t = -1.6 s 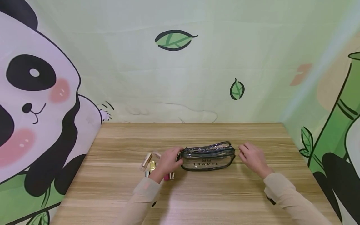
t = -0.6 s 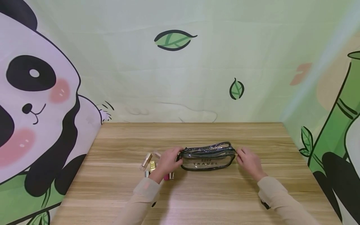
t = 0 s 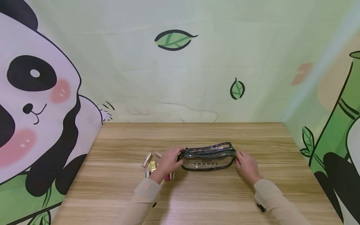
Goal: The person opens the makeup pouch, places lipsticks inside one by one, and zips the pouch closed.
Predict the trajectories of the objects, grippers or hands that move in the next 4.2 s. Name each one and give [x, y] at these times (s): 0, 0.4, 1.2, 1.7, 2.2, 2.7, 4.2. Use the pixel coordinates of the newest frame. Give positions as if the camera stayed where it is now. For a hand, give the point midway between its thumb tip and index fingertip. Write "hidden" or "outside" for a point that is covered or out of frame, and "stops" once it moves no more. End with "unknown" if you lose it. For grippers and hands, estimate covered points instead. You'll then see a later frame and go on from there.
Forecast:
clear TRAVEL makeup pouch with black trim: [208, 157] [208, 157] [208, 156] [208, 153] [207, 152] [206, 151] [206, 148]
left hand: [181, 151] [181, 151] [181, 149] [182, 146] [183, 144] stops
right hand: [231, 155] [230, 155] [230, 155] [229, 148] [228, 136] [216, 141] [215, 139]

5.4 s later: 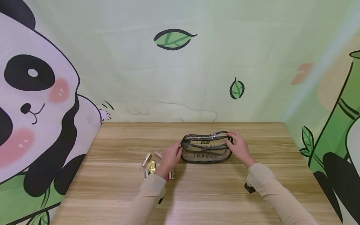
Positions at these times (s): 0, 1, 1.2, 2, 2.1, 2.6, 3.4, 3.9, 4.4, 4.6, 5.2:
rose-gold metallic lipstick: [146, 160] [146, 160] [146, 160] [146, 160] [146, 160] [146, 160] [147, 160] [147, 157] [151, 152] [152, 151] [159, 146]
left hand: [181, 141] [181, 143] [178, 145] [152, 149] [149, 150] [147, 158] [145, 161] [146, 159] [148, 153] [149, 152] [155, 147]

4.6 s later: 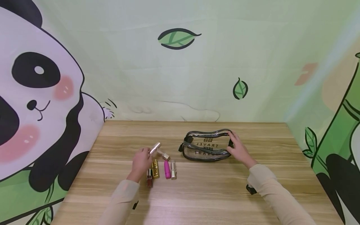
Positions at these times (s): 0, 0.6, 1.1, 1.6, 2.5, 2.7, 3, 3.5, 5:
rose-gold metallic lipstick: [154, 149] [161, 144] [169, 140] [179, 138] [193, 136] [196, 136] [199, 137] [203, 140] [203, 145]
left hand: [152, 150] [158, 145] [164, 143] [173, 140] [186, 138] [188, 138] [191, 138] [194, 139] [197, 141]

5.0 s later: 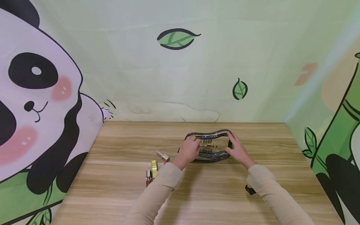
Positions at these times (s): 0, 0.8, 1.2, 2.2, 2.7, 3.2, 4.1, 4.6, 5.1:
rose-gold metallic lipstick: [203, 146] hidden hidden hidden hidden [195, 154] stops
left hand: [197, 142] [197, 143] [196, 144] [194, 142] [185, 140] [173, 142] [165, 149] [163, 151] [161, 151]

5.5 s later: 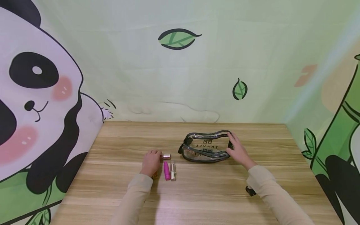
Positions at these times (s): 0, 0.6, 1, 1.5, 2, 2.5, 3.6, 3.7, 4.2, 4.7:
pale pink and silver lipstick: [164, 157] [165, 156] [165, 154] [167, 150] [169, 145] [174, 142] [196, 138] [198, 138] [201, 140] [204, 141]
left hand: [159, 153] [160, 154] [161, 153] [163, 149] [165, 144] [169, 141] [188, 138] [190, 138] [192, 137] [194, 138]

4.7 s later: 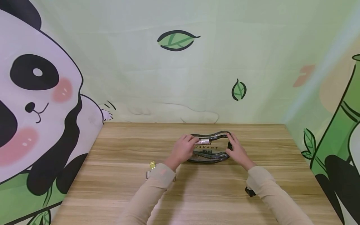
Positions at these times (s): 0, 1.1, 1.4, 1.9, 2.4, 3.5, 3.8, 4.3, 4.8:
left hand: [193, 140] [194, 142] [195, 142] [195, 143] [194, 143] [189, 144] [183, 146] [172, 151] [162, 157]

